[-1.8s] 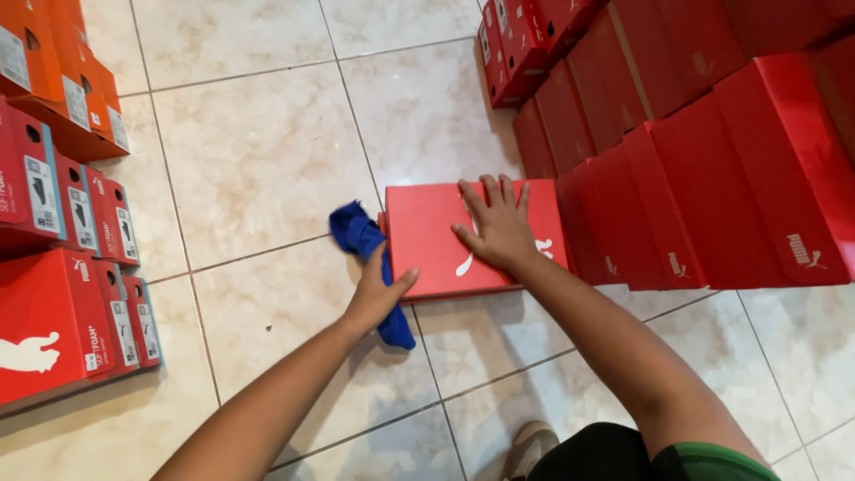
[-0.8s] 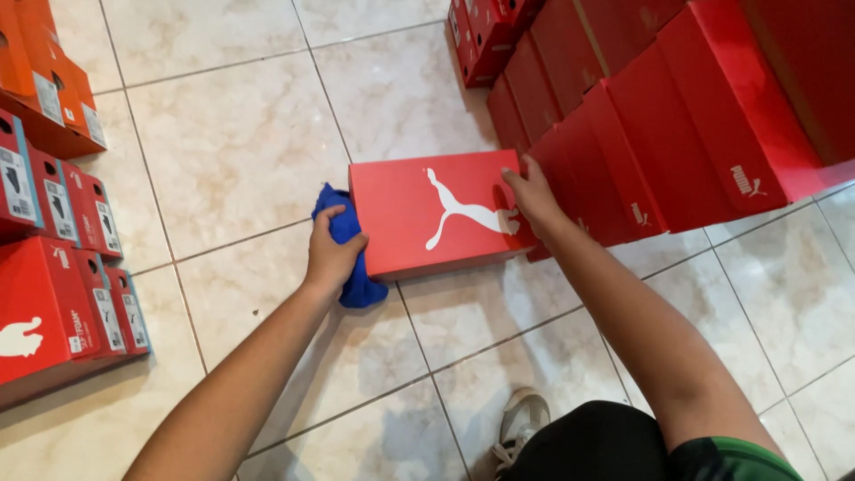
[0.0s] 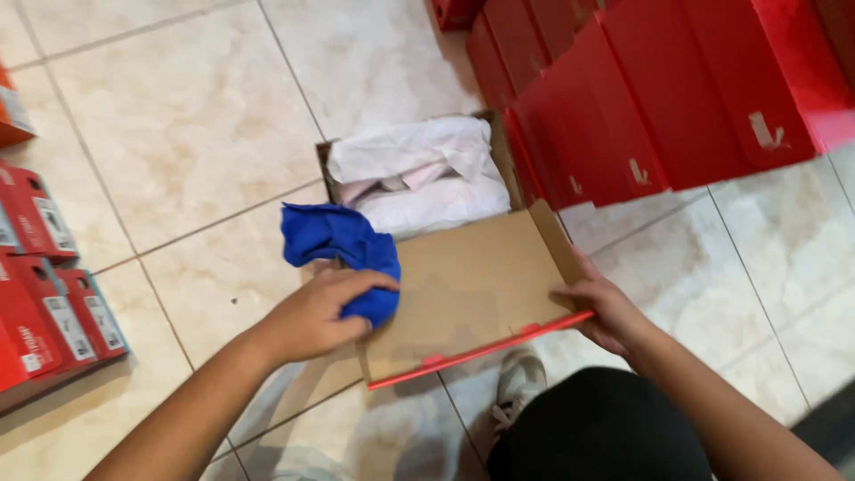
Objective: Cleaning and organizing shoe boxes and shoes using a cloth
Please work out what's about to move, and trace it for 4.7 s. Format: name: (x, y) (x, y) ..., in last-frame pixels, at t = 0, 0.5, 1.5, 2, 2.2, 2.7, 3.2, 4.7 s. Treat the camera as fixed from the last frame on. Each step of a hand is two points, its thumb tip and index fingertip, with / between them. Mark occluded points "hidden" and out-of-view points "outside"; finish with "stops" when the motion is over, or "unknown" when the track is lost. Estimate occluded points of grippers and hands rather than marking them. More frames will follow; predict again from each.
blue cloth: (347, 254) (456, 305) (405, 312) (512, 209) (213, 68) (325, 278) (283, 312) (5, 447)
red Puma shoe box: (441, 247) (441, 231) (439, 242) (449, 237) (445, 181) (416, 181) (387, 196) outside
left hand: (363, 328)/(392, 288) (452, 285)/(457, 254) (424, 300)/(434, 314) (500, 181)/(515, 182) (179, 54)/(171, 26) (343, 211)/(317, 202) (293, 242)/(291, 234) outside
right hand: (565, 292)/(567, 244) (557, 275)/(550, 246) (582, 265)/(559, 251) (612, 243)/(572, 225) (559, 216)/(566, 157) (482, 151)/(489, 161) (467, 180)/(468, 175) outside

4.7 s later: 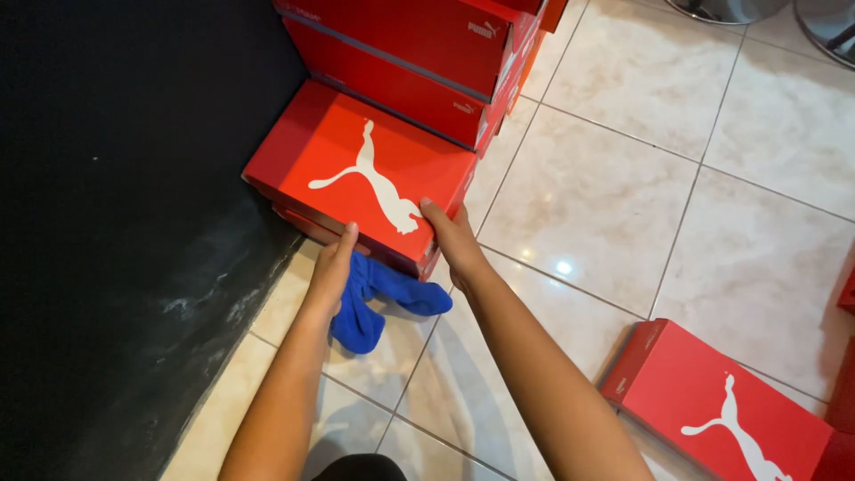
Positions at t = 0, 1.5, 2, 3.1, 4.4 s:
blue cloth: (374, 297) (701, 379) (653, 314) (798, 439) (676, 394)
red Puma shoe box: (363, 176) (451, 234) stops
left hand: (354, 226)/(368, 250) (646, 368)/(647, 326) (662, 369)/(649, 330) (662, 368)/(656, 333) (700, 371)/(682, 330)
right hand: (416, 197)/(441, 195) (679, 397)/(694, 359) (651, 309)/(648, 311) (795, 437)/(792, 433) (740, 396)/(727, 377)

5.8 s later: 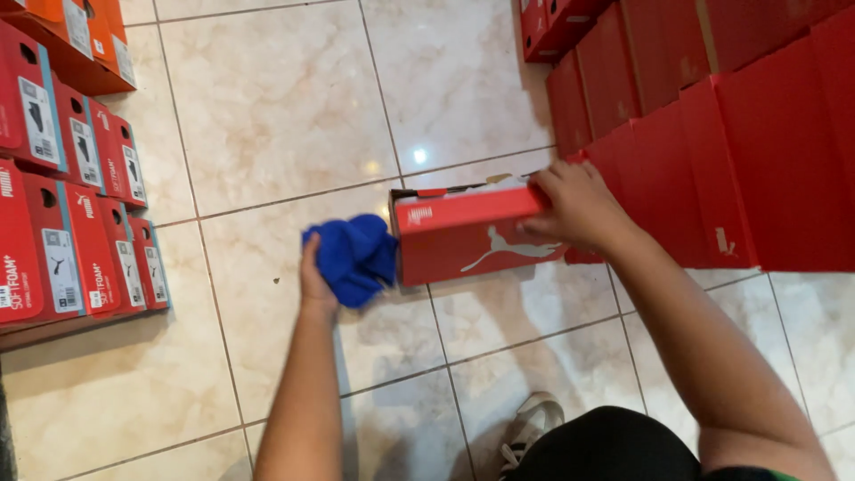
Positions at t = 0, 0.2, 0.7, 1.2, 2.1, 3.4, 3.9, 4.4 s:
blue cloth: (354, 258) (410, 242) (560, 301) (555, 291) (427, 228) (381, 282) (185, 249) (80, 459)
red Puma shoe box: (478, 234) (495, 263) (500, 265) (501, 264) (508, 253) (469, 220) (386, 121) (132, 185)
left hand: (315, 231)/(326, 230) (400, 217)/(397, 200) (595, 301)/(593, 272) (571, 301)/(574, 278) (419, 232)/(437, 205) (406, 232)/(388, 216) (230, 155)/(236, 117) outside
right hand: (524, 228)/(535, 186) (547, 322)/(550, 294) (548, 364)/(542, 357) (553, 355)/(550, 349) (559, 327)/(558, 314) (534, 217)/(537, 222) (509, 128)/(511, 114) (306, 167)/(327, 135)

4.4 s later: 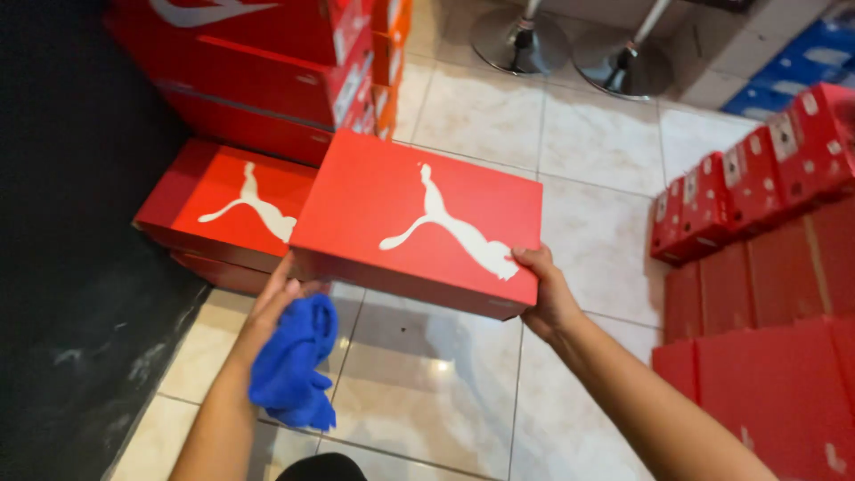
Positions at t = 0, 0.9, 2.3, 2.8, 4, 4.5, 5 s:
blue cloth: (294, 363) (258, 277) (319, 265) (563, 232) hidden outside outside
red Puma shoe box: (421, 223) (228, 168) (219, 167) (219, 167) hidden hidden hidden
left hand: (297, 284)/(291, 252) (242, 232)/(170, 210) (304, 244)/(295, 236) (584, 244)/(563, 184) outside outside outside
right hand: (523, 251)/(526, 241) (274, 172)/(322, 170) (367, 282)/(380, 206) (543, 261)/(578, 220) unknown

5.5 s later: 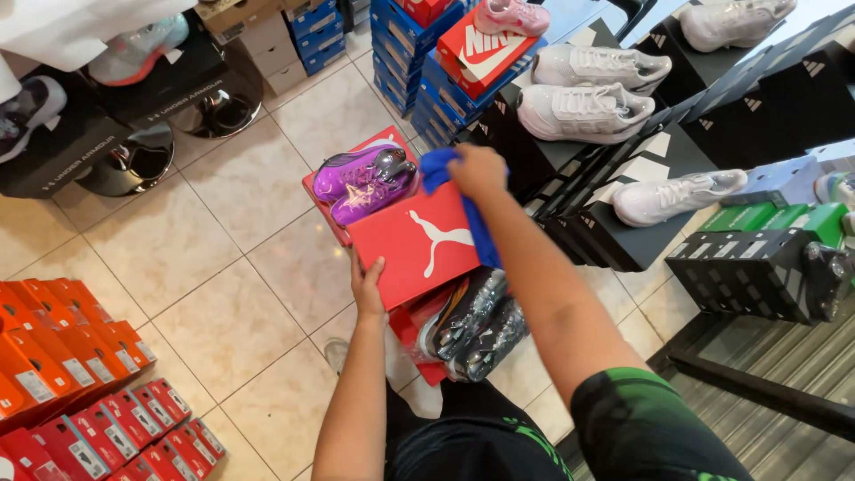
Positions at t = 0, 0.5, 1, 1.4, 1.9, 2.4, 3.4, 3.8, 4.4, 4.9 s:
blue cloth: (457, 194) (501, 258) (390, 336) (391, 343) (369, 267) (371, 309) (492, 358) (533, 327) (469, 358) (369, 177)
red Puma shoe box: (421, 244) (421, 244) (421, 244) (421, 244) (421, 244) (428, 231) (462, 277) (459, 284) (465, 284) (474, 270)
left hand: (386, 254)/(356, 240) (385, 257)/(358, 242) (389, 257)/(359, 242) (376, 331)/(362, 318) (346, 238)/(341, 232) (378, 266)/(361, 247) (482, 337)/(485, 316) (549, 279)/(548, 278) (440, 349)/(432, 337) (327, 224)/(319, 227)
right hand: (455, 165)/(456, 154) (518, 245)/(521, 236) (379, 334)/(383, 323) (394, 331)/(377, 323) (428, 252)/(445, 204) (465, 205)/(494, 178) (557, 318)/(557, 291) (556, 330)/(554, 294) (562, 331)/(561, 298) (570, 272)/(562, 248)

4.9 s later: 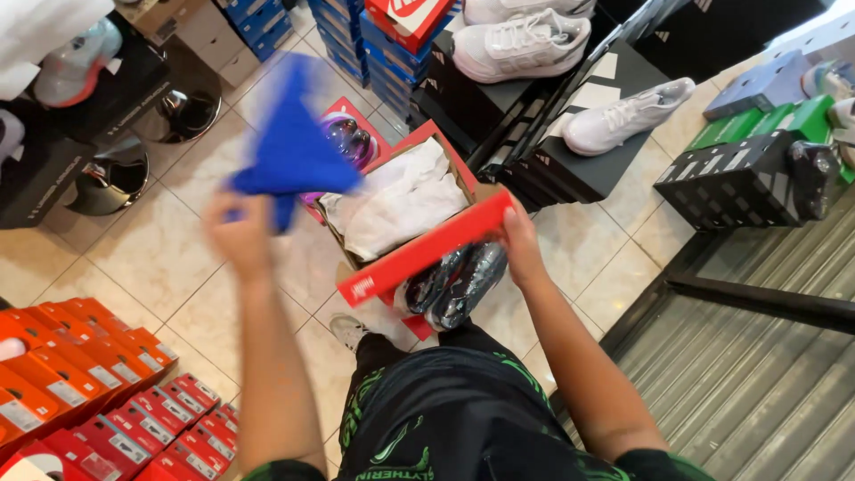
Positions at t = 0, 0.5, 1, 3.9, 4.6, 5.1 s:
blue cloth: (291, 147) (351, 279) (316, 326) outside (267, 468) (354, 467)
red Puma shoe box: (412, 220) (388, 202) (369, 239) outside outside outside
left hand: (261, 199)/(252, 203) (352, 234)/(324, 229) (327, 272)/(311, 271) outside outside/(271, 474) (358, 480)/(351, 461)
right hand: (501, 207)/(497, 185) (436, 179)/(451, 170) (424, 220)/(432, 186) outside (286, 464)/(282, 453) outside/(376, 433)

